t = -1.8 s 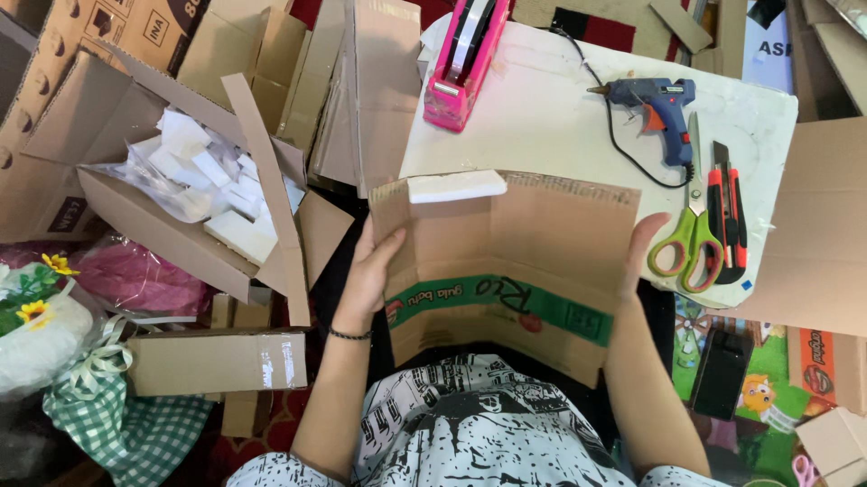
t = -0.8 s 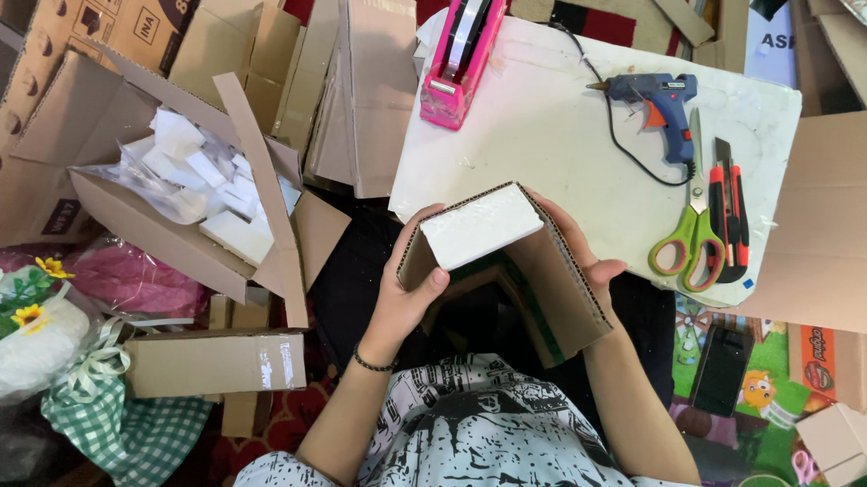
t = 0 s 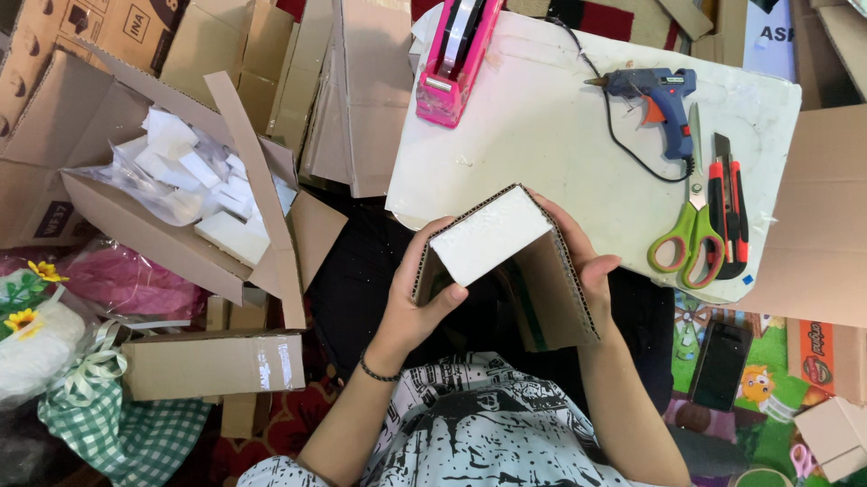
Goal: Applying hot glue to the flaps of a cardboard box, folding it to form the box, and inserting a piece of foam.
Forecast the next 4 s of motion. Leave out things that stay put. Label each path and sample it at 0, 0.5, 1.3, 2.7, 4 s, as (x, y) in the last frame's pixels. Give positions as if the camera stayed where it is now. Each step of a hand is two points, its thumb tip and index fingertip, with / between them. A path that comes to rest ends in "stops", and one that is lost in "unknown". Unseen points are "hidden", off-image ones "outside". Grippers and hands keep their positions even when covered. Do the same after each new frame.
folded cardboard box with white foam end: (504, 261) (523, 273) (521, 271) (515, 285) (529, 290)
left hand: (469, 293)/(447, 220) (507, 324)/(474, 252) (498, 320)/(477, 254) (515, 347)/(493, 285) (497, 334)/(487, 274)
right hand: (625, 265)/(527, 198) (593, 247)/(558, 198) (579, 252)/(563, 206) (567, 314)/(575, 223) (625, 277)/(572, 217)

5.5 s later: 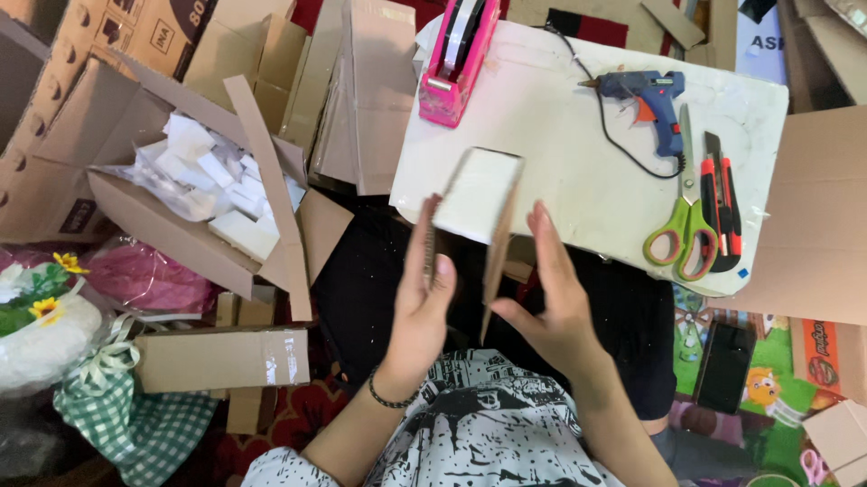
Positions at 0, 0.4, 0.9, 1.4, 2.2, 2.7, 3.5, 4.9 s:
folded cardboard box with white foam end: (474, 230) (506, 241) (512, 247) (482, 236) (517, 238) (532, 261) (452, 301) (497, 266)
blue hot glue gun: (649, 99) (649, 99) (649, 99) (649, 99) (649, 99) (649, 99) (649, 99) (613, 151)
left hand: (449, 259)/(427, 200) (506, 323)/(458, 237) (521, 284)/(473, 198) (421, 232)/(440, 177) (510, 273)/(495, 192) (518, 318)/(500, 211) (412, 221)/(411, 208) (490, 253)/(457, 266)
right hand: (493, 305)/(545, 217) (527, 275)/(547, 233) (542, 241)/(545, 195) (505, 241)/(516, 197) (519, 279)/(587, 181) (527, 307)/(610, 204) (660, 122)/(701, 100) (627, 186)/(604, 198)

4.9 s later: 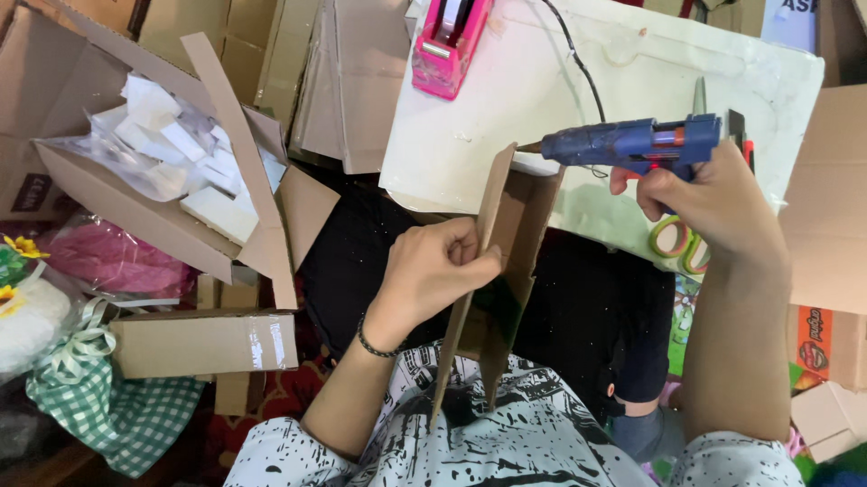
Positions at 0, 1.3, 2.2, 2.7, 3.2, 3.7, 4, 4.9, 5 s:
blue hot glue gun: (639, 145) (639, 141) (669, 148) (688, 154) (694, 158) (701, 163) (698, 160) (646, 144) (646, 144)
right hand: (651, 184)/(624, 197) (629, 154)/(647, 197) (658, 167)/(695, 208) (676, 173)/(723, 226) (681, 176)/(716, 234) (698, 195)/(689, 192) (685, 180)/(696, 215) (634, 172)/(664, 205) (629, 171)/(672, 206)

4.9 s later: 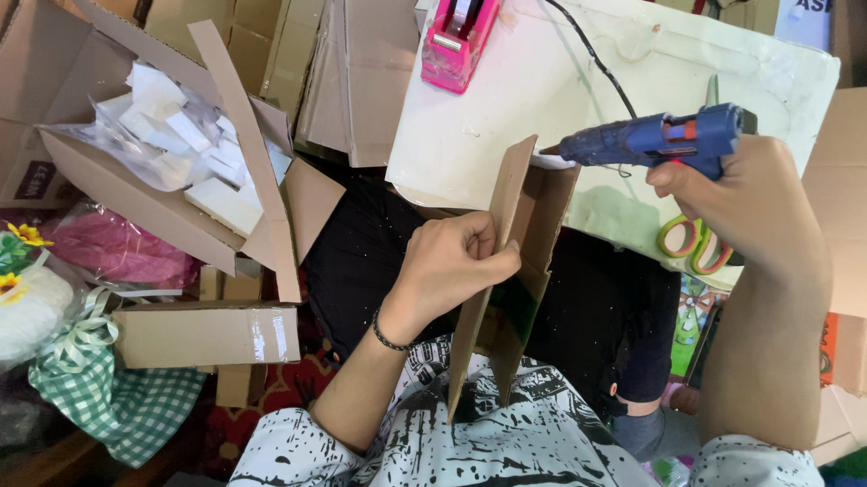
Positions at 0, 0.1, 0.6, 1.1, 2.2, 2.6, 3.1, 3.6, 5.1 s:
blue hot glue gun: (660, 141) (660, 140) (706, 150) (717, 155) (716, 157) (710, 165) (704, 175) (697, 186) (813, 59)
right hand: (647, 169)/(677, 203) (642, 168)/(684, 204) (691, 175)/(725, 226) (701, 184)/(729, 220) (698, 182)/(733, 223) (694, 190)/(745, 240) (693, 204)/(698, 190) (687, 216)/(706, 222) (804, 133)/(797, 93)

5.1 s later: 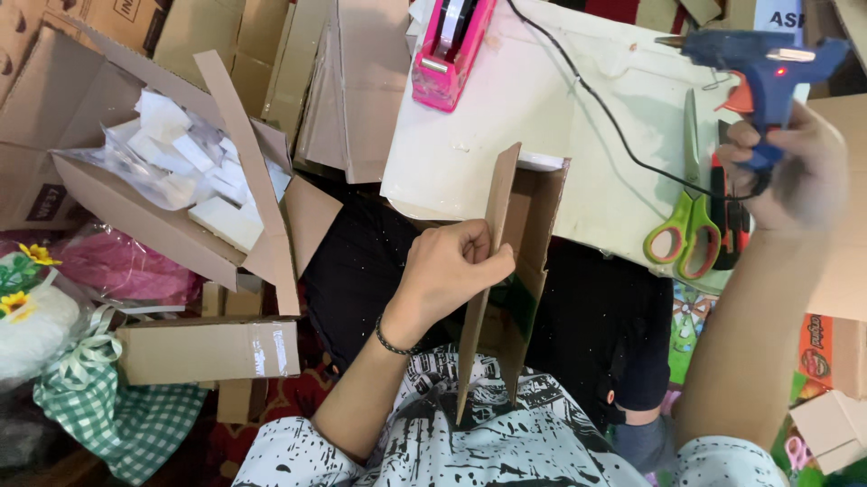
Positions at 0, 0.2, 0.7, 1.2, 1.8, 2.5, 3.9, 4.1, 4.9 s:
folded cardboard box with white foam end: (511, 275) (510, 275) (510, 274) (509, 266) (519, 250) (561, 252) (518, 301) (539, 343) (552, 367)
blue hot glue gun: (765, 70) (740, 75) (701, 76) (648, 71) stops
left hand: (507, 252)/(468, 269) (507, 250)/(470, 269) (507, 249)/(470, 268) (495, 244)/(465, 178) (472, 265)/(479, 201) (498, 303)/(516, 249) (513, 370)/(457, 231) (517, 403)/(487, 264) (510, 428)/(539, 315)
right hand: (770, 139)/(762, 102) (748, 140)/(739, 108) (704, 93)/(713, 98) (657, 114)/(696, 93) (583, 202)/(577, 143) (596, 251)/(633, 176) (643, 376)/(589, 289) (633, 296)/(549, 278) (646, 303)/(558, 308)

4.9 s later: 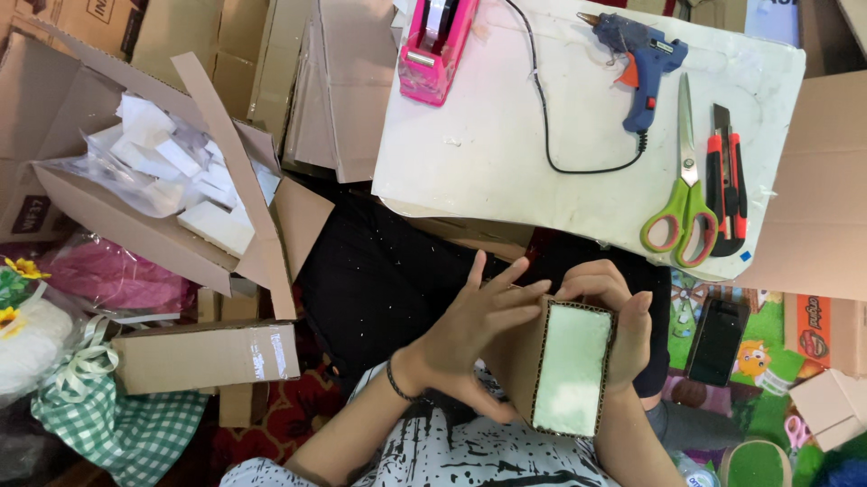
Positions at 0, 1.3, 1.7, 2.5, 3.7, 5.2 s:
folded cardboard box with white foam end: (555, 363) (551, 359) (551, 359) (545, 356) (363, 312) (447, 322)
flat brown cardboard piece: (471, 235) (471, 235) (471, 235) (471, 235) (462, 232) (659, 275)
left hand: (515, 426)/(541, 311) (550, 447)/(543, 312) (547, 445)/(543, 311) (551, 442)/(534, 301) (397, 394)/(281, 235) (458, 400)/(401, 246)
right hand: (649, 294)/(560, 302) (661, 334)/(565, 310) (661, 332)/(567, 308) (668, 315)/(585, 313) (505, 241)/(509, 237) (656, 310)/(656, 294)

